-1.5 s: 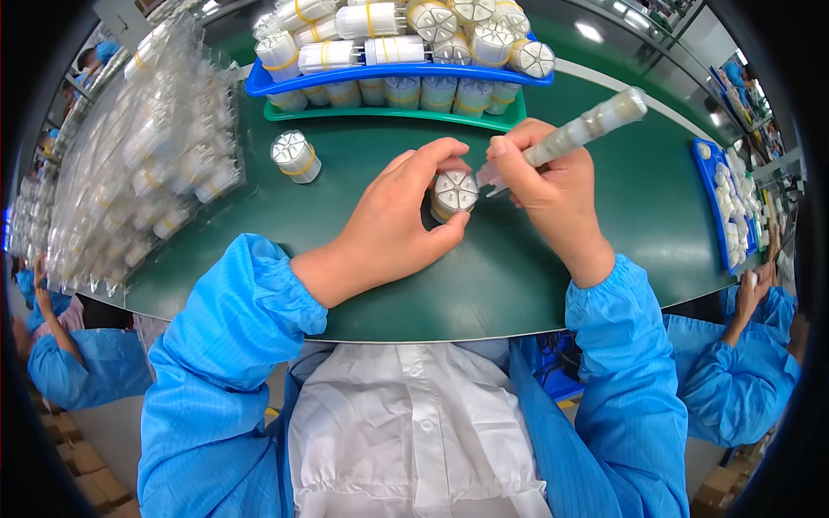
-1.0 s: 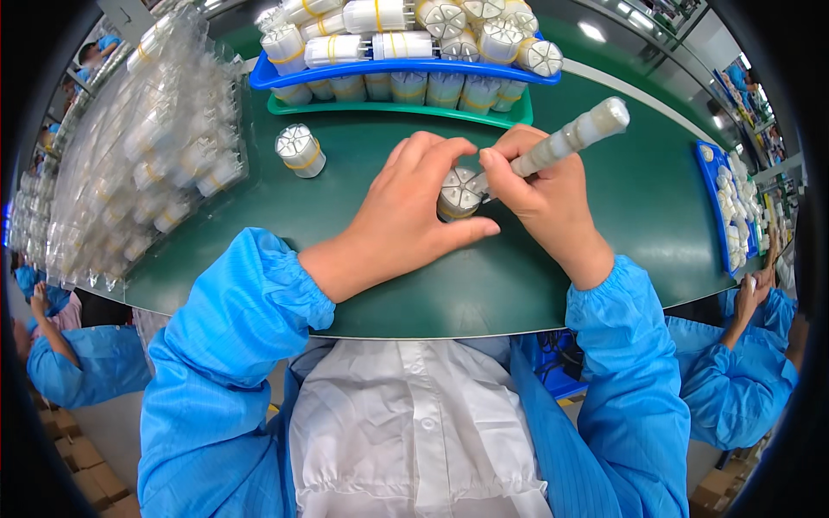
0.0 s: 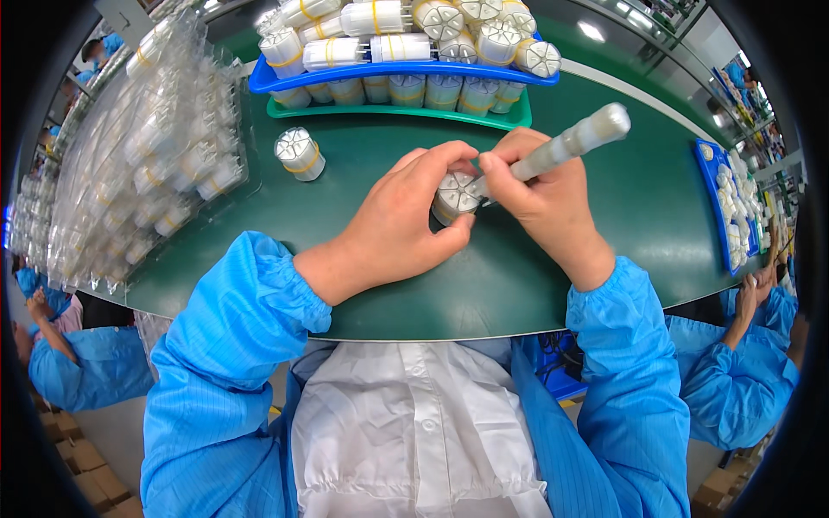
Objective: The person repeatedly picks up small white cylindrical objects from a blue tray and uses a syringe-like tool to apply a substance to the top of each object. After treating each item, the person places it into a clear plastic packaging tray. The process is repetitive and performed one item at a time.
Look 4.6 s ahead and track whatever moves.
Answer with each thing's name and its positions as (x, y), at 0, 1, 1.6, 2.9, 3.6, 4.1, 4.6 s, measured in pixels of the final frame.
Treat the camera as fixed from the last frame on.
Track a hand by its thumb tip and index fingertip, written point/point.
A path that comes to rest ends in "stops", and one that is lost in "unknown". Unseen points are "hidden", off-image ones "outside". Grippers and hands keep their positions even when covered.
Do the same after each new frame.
syringe-like tool with taped handle: (557, 150) (507, 143) (516, 152) (508, 150) (530, 145) (558, 154) (554, 163)
white cylinder bundle with yellow band: (457, 197) (289, 198) (283, 200) hidden hidden hidden hidden
white cylinder bundle with yellow band: (299, 154) (299, 154) (281, 137) hidden hidden hidden hidden
white cylinder bundle with yellow band: (282, 52) (282, 52) (282, 52) hidden (397, 122) (445, 210) (444, 208)
left hand: (466, 221)/(472, 156) (292, 209)/(280, 137) (287, 137)/(270, 98) (312, 52)/(291, 20) (417, 151)/(400, 86) (457, 237)/(453, 181) (456, 225)/(458, 158)

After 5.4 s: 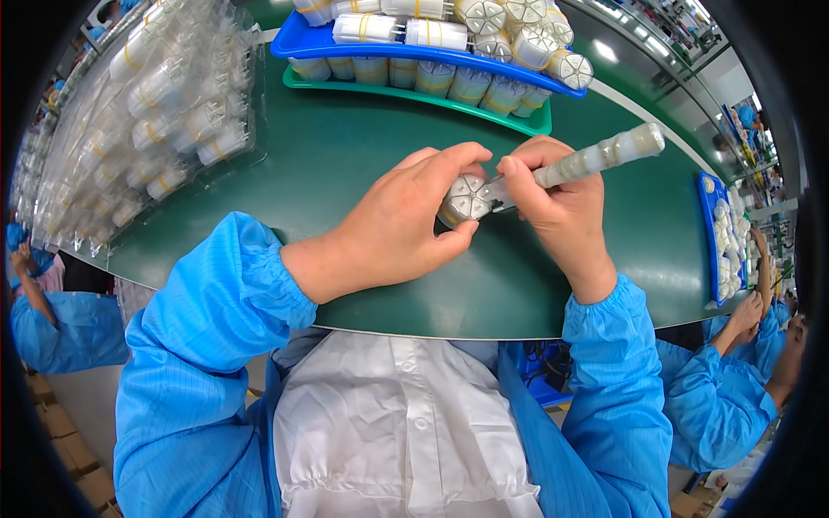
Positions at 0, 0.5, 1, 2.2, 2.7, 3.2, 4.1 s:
syringe-like tool with taped handle: (579, 164) (583, 164) (592, 163) (527, 169) (535, 167) (587, 161) (581, 162)
white cylinder bundle with yellow band: (466, 202) (466, 200) (468, 199) (316, 123) stops
left hand: (470, 228)/(487, 155) (467, 226)/(483, 154) (466, 223)/(483, 148) outside outside (463, 220)/(469, 162) (470, 218)/(490, 155)
right hand: (502, 165)/(509, 176) (505, 164)/(510, 174) (513, 160)/(517, 169) (478, 175)/(488, 179) (486, 168)/(496, 175) (513, 156)/(515, 167) (507, 163)/(513, 173)

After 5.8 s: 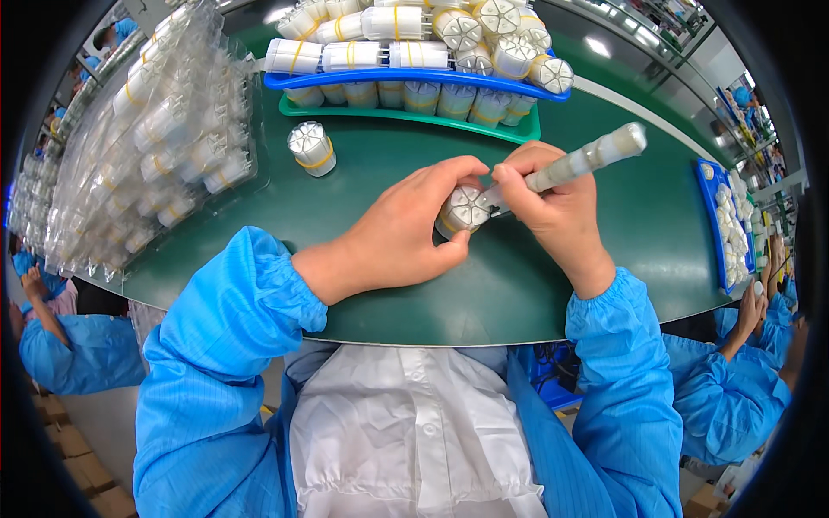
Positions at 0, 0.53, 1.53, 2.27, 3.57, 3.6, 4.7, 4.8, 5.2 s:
syringe-like tool with taped handle: (570, 167) (558, 171) (533, 189) (523, 186) (536, 168) (538, 171) (569, 161) (563, 161) (577, 156)
white cylinder bundle with yellow band: (312, 149) (312, 149) (144, 10) hidden hidden hidden hidden hidden hidden
white cylinder bundle with yellow band: (464, 212) (386, 197) (130, 45) hidden hidden hidden hidden hidden hidden
white cylinder bundle with yellow band: (293, 56) (293, 56) (293, 56) (293, 56) (444, 197) (447, 200) (458, 209) stops
left hand: (460, 233)/(480, 164) (398, 218)/(392, 152) outside/(125, 10) (134, 17)/(142, 40) (437, 219)/(438, 164) (439, 224)/(442, 169) (459, 237)/(465, 158) (457, 236)/(467, 157) (453, 233)/(467, 157)
right hand: (498, 172)/(503, 182) (496, 171)/(505, 180) (485, 187)/(497, 196) (480, 189)/(496, 196) (472, 184)/(482, 189) (473, 184)/(484, 188) (493, 168)/(497, 178) (488, 171)/(493, 178) (499, 161)/(504, 173)

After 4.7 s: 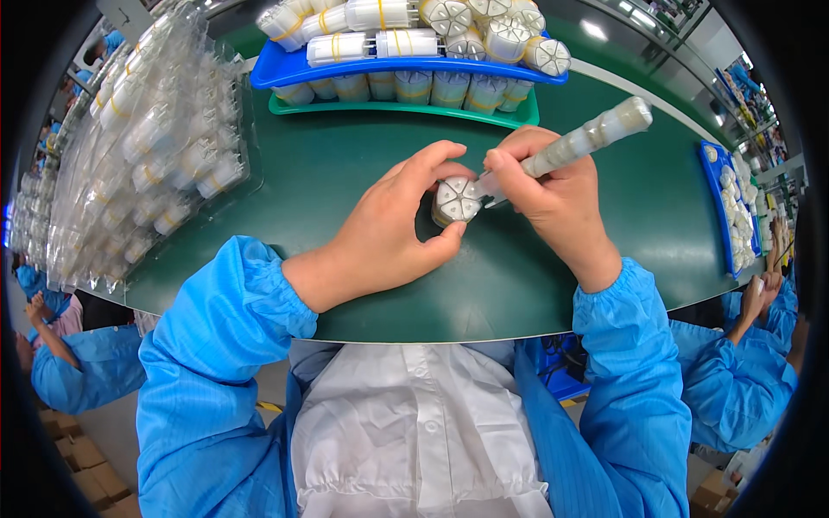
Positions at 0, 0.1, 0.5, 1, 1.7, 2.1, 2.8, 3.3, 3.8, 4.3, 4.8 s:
syringe-like tool with taped handle: (570, 148) (564, 147) (578, 142) (575, 149) (572, 152) (580, 150) (436, 143) (443, 121) (575, 153) (570, 155) (567, 155)
white cylinder bundle with yellow band: (456, 202) (458, 202) (459, 204) (457, 203) (460, 206) (395, 154) (299, 144) stops
white cylinder bundle with yellow band: (282, 26) (282, 26) (282, 26) (282, 26) (282, 26) (282, 26) hidden hidden (459, 206) stops
left hand: (459, 231)/(461, 149) (457, 230)/(463, 147) (453, 226)/(463, 147) (452, 227)/(466, 151) (459, 233)/(471, 154) (412, 177)/(404, 117) (222, 55)/(220, 36) (240, 16)/outside (466, 234)/(465, 177) (464, 224)/(472, 163) (458, 219)/(473, 154)
right hand: (491, 157)/(495, 167) (486, 161)/(491, 168) (496, 150)/(503, 163) (494, 157)/(499, 170) (495, 161)/(501, 171) (511, 145)/(518, 160) (424, 178)/(444, 179) (434, 168)/(463, 173) (497, 157)/(500, 167) (500, 159)/(503, 170) (491, 165)/(498, 176)

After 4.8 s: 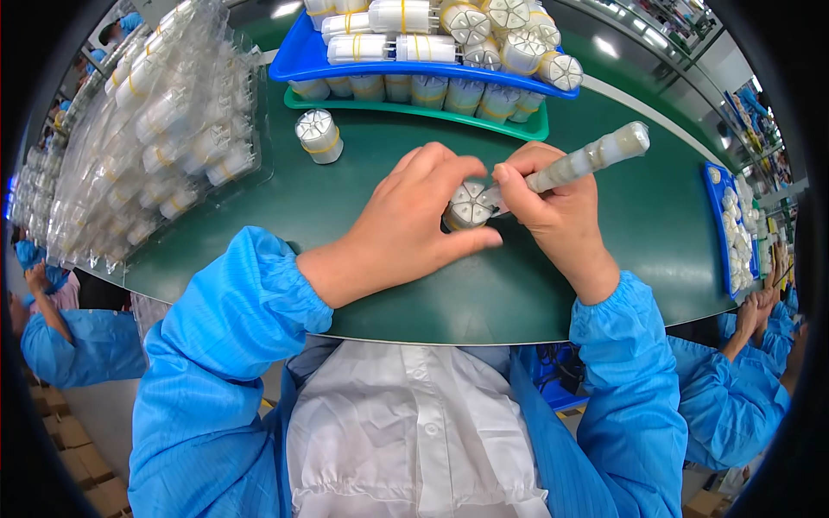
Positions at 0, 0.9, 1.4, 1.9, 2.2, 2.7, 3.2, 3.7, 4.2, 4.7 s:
syringe-like tool with taped handle: (573, 166) (577, 168) (580, 170) (588, 165) (575, 172) (563, 171) (555, 177) (541, 187) (541, 188) (514, 200)
white cylinder bundle with yellow band: (319, 136) (319, 136) (319, 136) (319, 136) (319, 136) (319, 136) (304, 136) (80, 75) hidden hidden
white cylinder bundle with yellow band: (469, 207) (469, 210) (467, 209) (470, 207) (470, 208) (308, 173) (322, 188) (86, 94) hidden hidden
left hand: (463, 223)/(482, 161) (469, 234)/(485, 163) (468, 233)/(483, 158) (465, 230)/(482, 155) (473, 235)/(488, 164) (327, 181)/(309, 115) (337, 139)/(311, 114) (83, 63)/(76, 70) (106, 54)/(106, 75) (293, 52)/(298, 16)
right hand: (499, 172)/(505, 183) (503, 173)/(509, 182) (504, 168)/(512, 179) (509, 165)/(515, 177) (498, 174)/(504, 182) (499, 170)/(508, 180) (501, 173)/(511, 182) (493, 183)/(505, 190) (494, 184)/(504, 189) (467, 200)/(483, 201)

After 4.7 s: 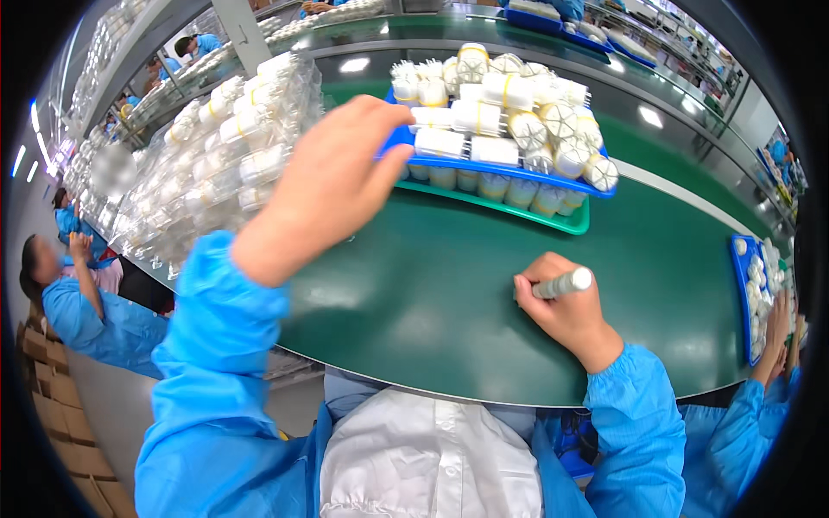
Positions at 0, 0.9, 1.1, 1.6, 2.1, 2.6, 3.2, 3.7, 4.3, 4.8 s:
syringe-like tool with taped handle: (557, 286) (567, 283) (576, 276) (588, 265) (607, 262) (616, 254) (617, 258) (605, 262) stops
white cylinder bundle with yellow band: (439, 142) (436, 137) (443, 157) (495, 265) (516, 291) (514, 291) (516, 286) (517, 289) stops
left hand: (399, 144)/(404, 111) (422, 142)/(439, 112) (438, 174)/(460, 123) (488, 288)/(499, 240) (512, 315)/(516, 266) (516, 309)/(523, 265) (513, 306)/(524, 250) (511, 304)/(527, 245) (512, 307)/(528, 244) (513, 312)/(539, 255)
right hand: (519, 283)/(532, 285) (527, 275)/(540, 278) (529, 270)/(544, 273) (536, 264)/(538, 265) (549, 261)/(555, 269) (553, 255)/(556, 266) (555, 255)/(557, 263) (550, 259)/(553, 270) stops

